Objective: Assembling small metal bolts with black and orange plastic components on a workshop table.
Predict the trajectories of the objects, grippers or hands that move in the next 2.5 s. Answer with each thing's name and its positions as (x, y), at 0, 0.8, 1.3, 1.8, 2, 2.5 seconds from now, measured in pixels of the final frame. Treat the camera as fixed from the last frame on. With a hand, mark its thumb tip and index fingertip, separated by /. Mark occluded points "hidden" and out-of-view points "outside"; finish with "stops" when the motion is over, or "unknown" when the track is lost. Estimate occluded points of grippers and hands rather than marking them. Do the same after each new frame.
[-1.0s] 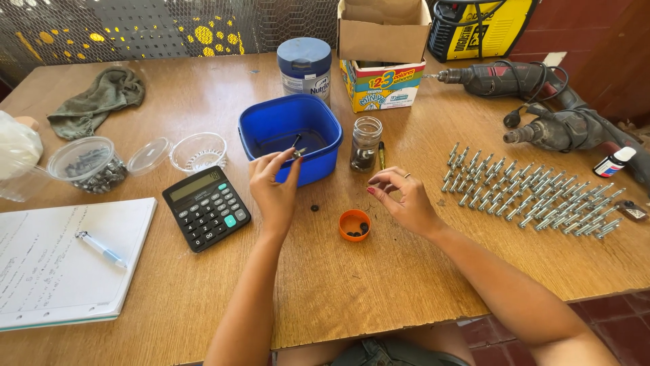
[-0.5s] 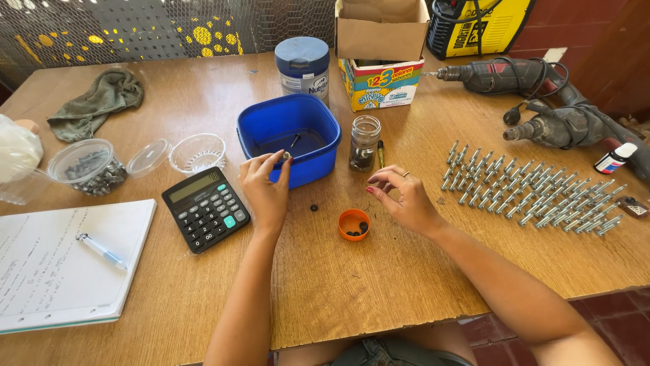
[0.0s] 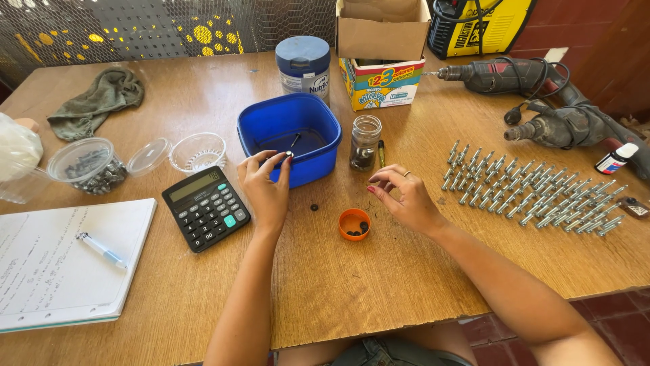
metal bolt with black washer: (288, 155) (269, 157) stops
silver metal bolt: (447, 182) (447, 182) (447, 182) (443, 182) (423, 179) (396, 192)
left hand: (287, 158)/(286, 155) (356, 227)/(356, 217) (354, 234)/(354, 228) (358, 228)/(355, 219) stops
right hand: (371, 188)/(371, 183) (445, 139)/(450, 132) (444, 162)/(449, 159) (444, 177)/(442, 173) (427, 175)/(425, 172) (396, 203)/(393, 192)

